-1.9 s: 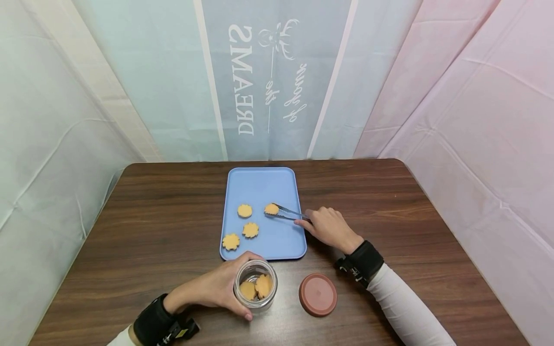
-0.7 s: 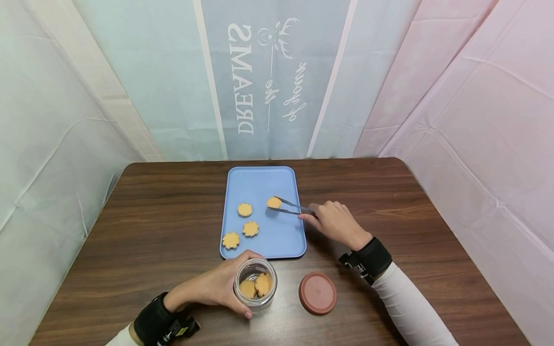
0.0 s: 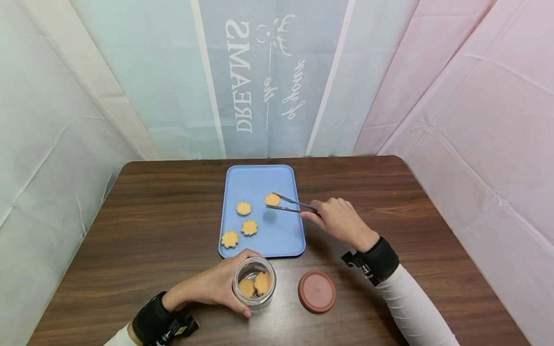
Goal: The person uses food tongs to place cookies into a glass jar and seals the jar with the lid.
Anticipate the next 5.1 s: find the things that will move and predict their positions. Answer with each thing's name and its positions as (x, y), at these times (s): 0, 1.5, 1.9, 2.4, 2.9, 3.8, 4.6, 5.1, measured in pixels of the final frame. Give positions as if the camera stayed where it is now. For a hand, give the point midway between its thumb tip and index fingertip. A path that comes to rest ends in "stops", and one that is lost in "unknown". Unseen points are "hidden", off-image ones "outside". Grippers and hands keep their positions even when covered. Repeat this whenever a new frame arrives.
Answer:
black metal food tongs: (299, 208) (296, 220) (294, 227) (295, 236) (296, 248) (294, 257) (293, 235) (292, 221)
round scalloped cookie: (273, 200) (264, 216) (260, 224) (259, 238) (259, 257) (256, 272) stops
right hand: (314, 220) (315, 230) (314, 235) (316, 244) (317, 253) (314, 261) (310, 243) (305, 228)

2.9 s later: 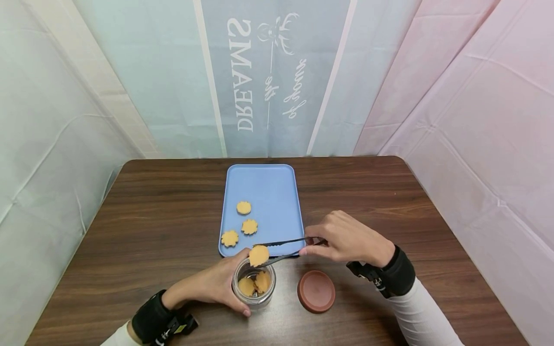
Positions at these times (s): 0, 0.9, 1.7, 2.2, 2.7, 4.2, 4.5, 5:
black metal food tongs: (296, 247) (294, 256) (294, 234) (293, 220) (287, 222) (279, 229) stops
round scalloped cookie: (259, 256) (257, 271) stops
right hand: (317, 253) (315, 260) (311, 242) (306, 228) (297, 229) (291, 238) stops

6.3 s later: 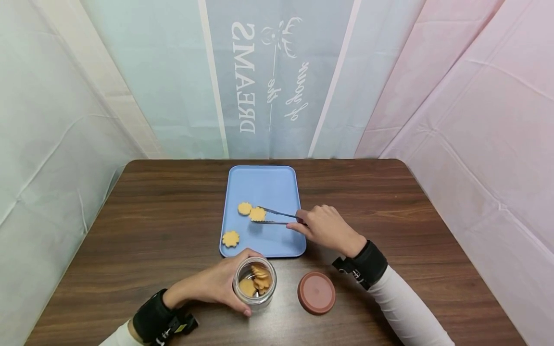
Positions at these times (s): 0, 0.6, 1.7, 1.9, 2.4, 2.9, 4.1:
black metal food tongs: (288, 219) (290, 218) (291, 235) (290, 239) (290, 252) (291, 256) (290, 249)
flower-shaped cookie: (257, 214) (258, 213) (252, 235) (251, 240) (252, 262) (253, 267) (246, 288)
right hand: (300, 230) (304, 229) (308, 245) (309, 248) (308, 259) (311, 261) (305, 255)

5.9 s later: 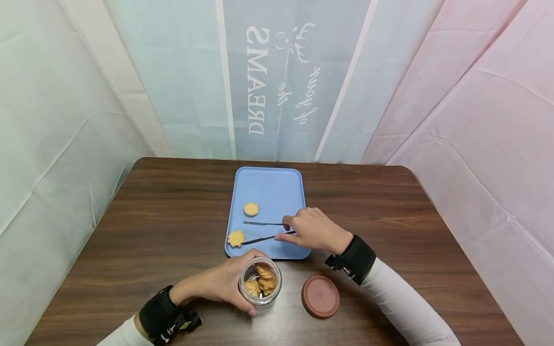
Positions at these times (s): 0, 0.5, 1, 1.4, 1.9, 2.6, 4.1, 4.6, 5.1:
black metal food tongs: (277, 231) (270, 235) (266, 237) (264, 237) (266, 237) (273, 231) (291, 234) (298, 242) (302, 261)
flower-shaped cookie: (235, 238) (235, 238) (235, 238) (236, 238) (238, 238) (244, 231) (257, 231) (260, 240) (262, 260)
right hand: (285, 237) (280, 243) (278, 244) (277, 244) (279, 244) (286, 239) (305, 243) (318, 253) (320, 271)

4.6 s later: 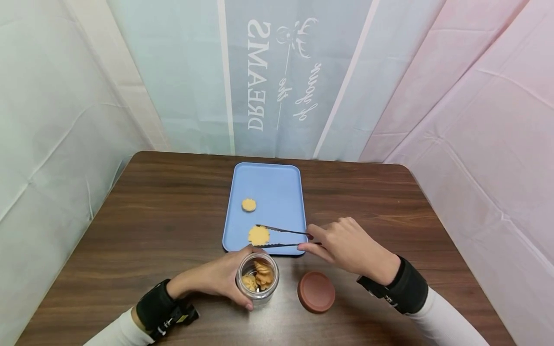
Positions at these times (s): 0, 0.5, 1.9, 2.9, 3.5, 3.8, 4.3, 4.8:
black metal food tongs: (297, 238) (300, 257) (302, 251) (304, 229) (303, 218) (299, 215) (291, 212) (285, 209)
flower-shaped cookie: (259, 235) (261, 256) (253, 284) stops
right hand: (317, 250) (318, 267) (321, 262) (317, 239) (317, 229) (313, 226) (302, 220) (295, 217)

